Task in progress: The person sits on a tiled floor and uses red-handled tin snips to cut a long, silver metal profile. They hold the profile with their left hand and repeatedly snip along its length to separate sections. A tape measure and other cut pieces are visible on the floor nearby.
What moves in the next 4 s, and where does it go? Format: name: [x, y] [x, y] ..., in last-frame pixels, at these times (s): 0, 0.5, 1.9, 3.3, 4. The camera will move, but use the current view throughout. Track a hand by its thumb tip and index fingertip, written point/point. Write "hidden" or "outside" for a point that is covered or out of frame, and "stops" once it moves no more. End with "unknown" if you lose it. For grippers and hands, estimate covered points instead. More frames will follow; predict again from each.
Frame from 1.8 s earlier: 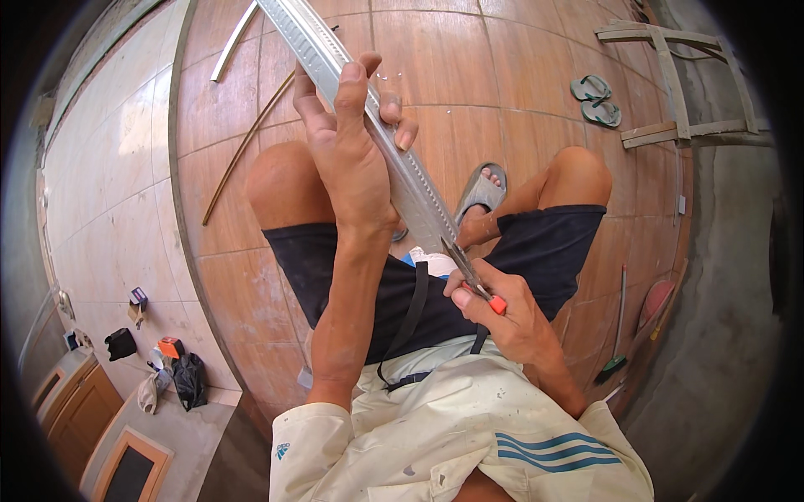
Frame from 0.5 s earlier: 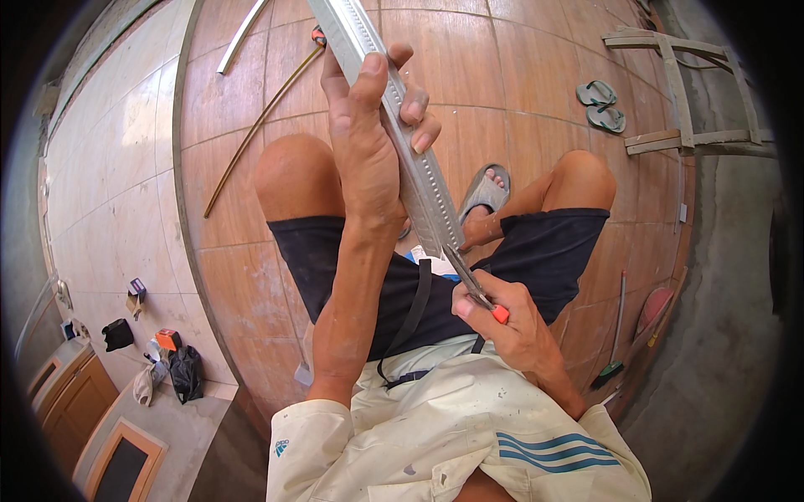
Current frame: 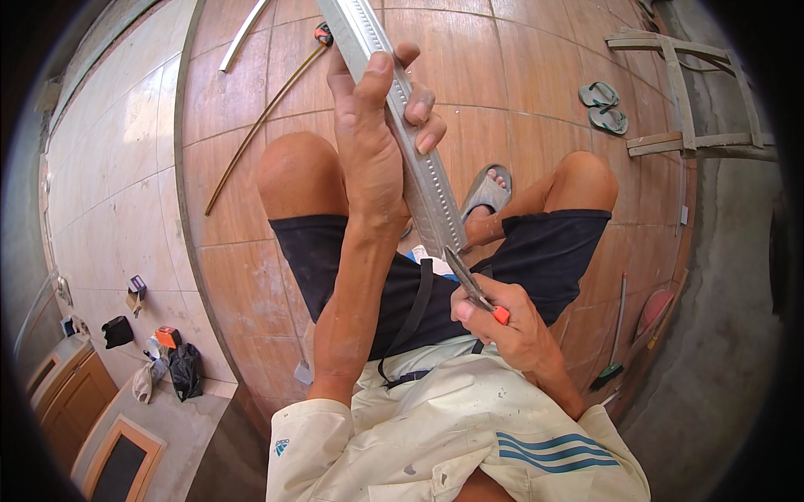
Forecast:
long silver metal profile: [394, 107] [401, 106] [405, 110] [412, 106] [418, 105]
red-handled tin snips: [475, 287] [475, 288] [474, 291] [478, 288] [527, 238]
left hand: [380, 63]/[360, 35] [386, 60]/[382, 34] [401, 64]/[366, 23] [411, 58]/[360, 28] [446, 59]/[367, 29]
right hand: [458, 308]/[460, 315] [461, 304]/[464, 312] [460, 311]/[460, 320] [464, 298]/[466, 293] [478, 239]/[494, 215]

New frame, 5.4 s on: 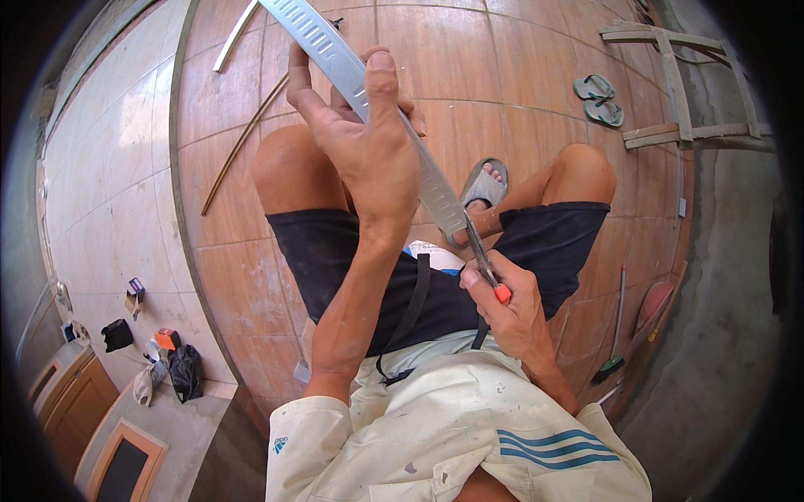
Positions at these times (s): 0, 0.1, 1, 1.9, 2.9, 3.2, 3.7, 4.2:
long silver metal profile: [358, 90] [357, 91] [379, 104] [389, 104] [381, 104] stops
red-handled tin snips: [486, 267] [486, 267] [482, 287] [468, 290] [463, 289] stops
left hand: [389, 58]/[314, 48] [389, 60]/[314, 48] [361, 65]/[336, 46] [329, 53]/[385, 22] [325, 51]/[369, 18] [314, 54]/[362, 14] stops
right hand: [467, 274]/[472, 284] [467, 273]/[471, 285] [465, 293]/[465, 277] [452, 306]/[454, 305] [445, 306]/[449, 313] stops

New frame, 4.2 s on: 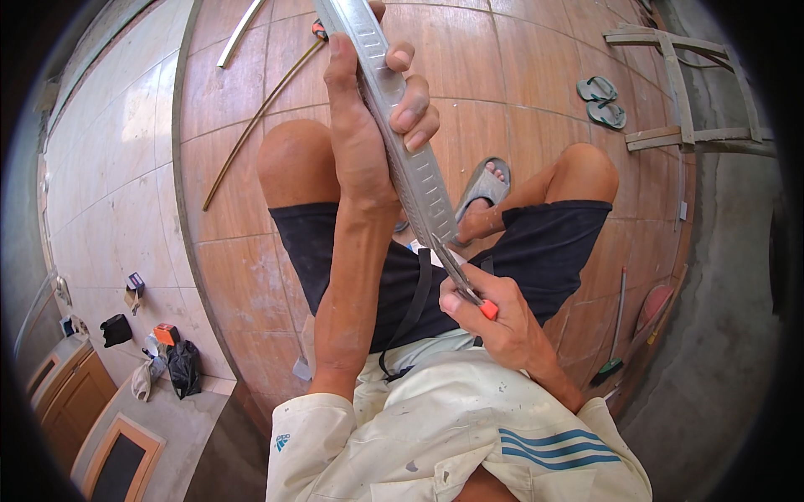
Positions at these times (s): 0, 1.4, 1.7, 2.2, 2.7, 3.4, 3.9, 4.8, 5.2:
long silver metal profile: [383, 98] [387, 98] [397, 100] [393, 98] [361, 95] stops
red-handled tin snips: [462, 282] [466, 283] [467, 283] [468, 283] [473, 278] [483, 259] [483, 258] [488, 258] [486, 275]
left hand: [323, 47]/[378, 9] [331, 48]/[388, 6] [344, 42]/[401, 12] [345, 46]/[382, 14] [317, 57]/[348, 47] [320, 65]/[338, 75] [319, 65]/[338, 77] [324, 63]/[336, 72] [313, 46]/[334, 45]
right hand: [445, 300]/[452, 306] [449, 299]/[455, 310] [449, 297]/[455, 306] [451, 294]/[460, 311] [455, 289]/[457, 286] [464, 267]/[465, 269] [463, 266]/[461, 270] [472, 259]/[483, 269] [465, 282]/[461, 284]

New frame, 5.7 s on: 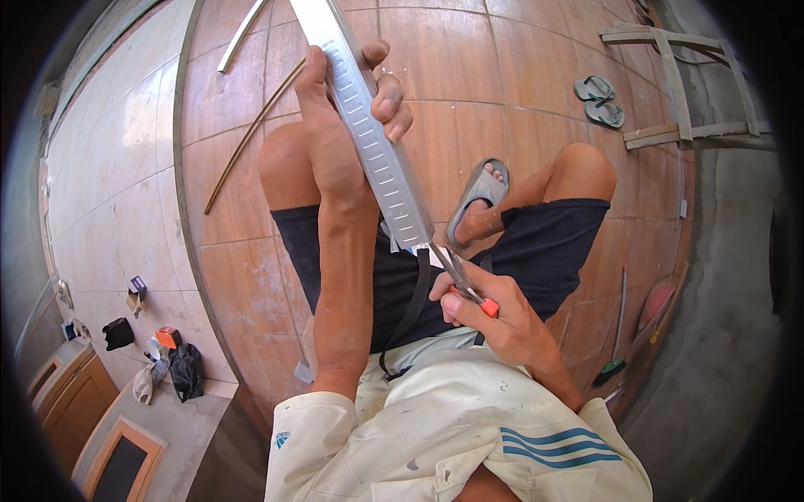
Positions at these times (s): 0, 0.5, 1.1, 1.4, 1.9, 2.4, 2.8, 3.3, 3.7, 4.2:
long silver metal profile: [354, 105] [363, 104] [365, 102] [366, 102] [366, 102] [364, 101] [345, 103] [341, 103] [341, 105] [335, 103]
red-handled tin snips: [462, 284] [457, 284] [455, 284] [455, 284] [456, 284] [458, 286] [475, 263] [477, 259] stops
left hand: [306, 60]/[362, 48] [306, 61]/[356, 26] [306, 59]/[361, 14] [314, 57]/[365, 7] [307, 59]/[365, 8] [299, 63]/[361, 33] [296, 75]/[347, 74] [299, 85]/[340, 85] [297, 85]/[333, 85] [289, 81]/[320, 80]

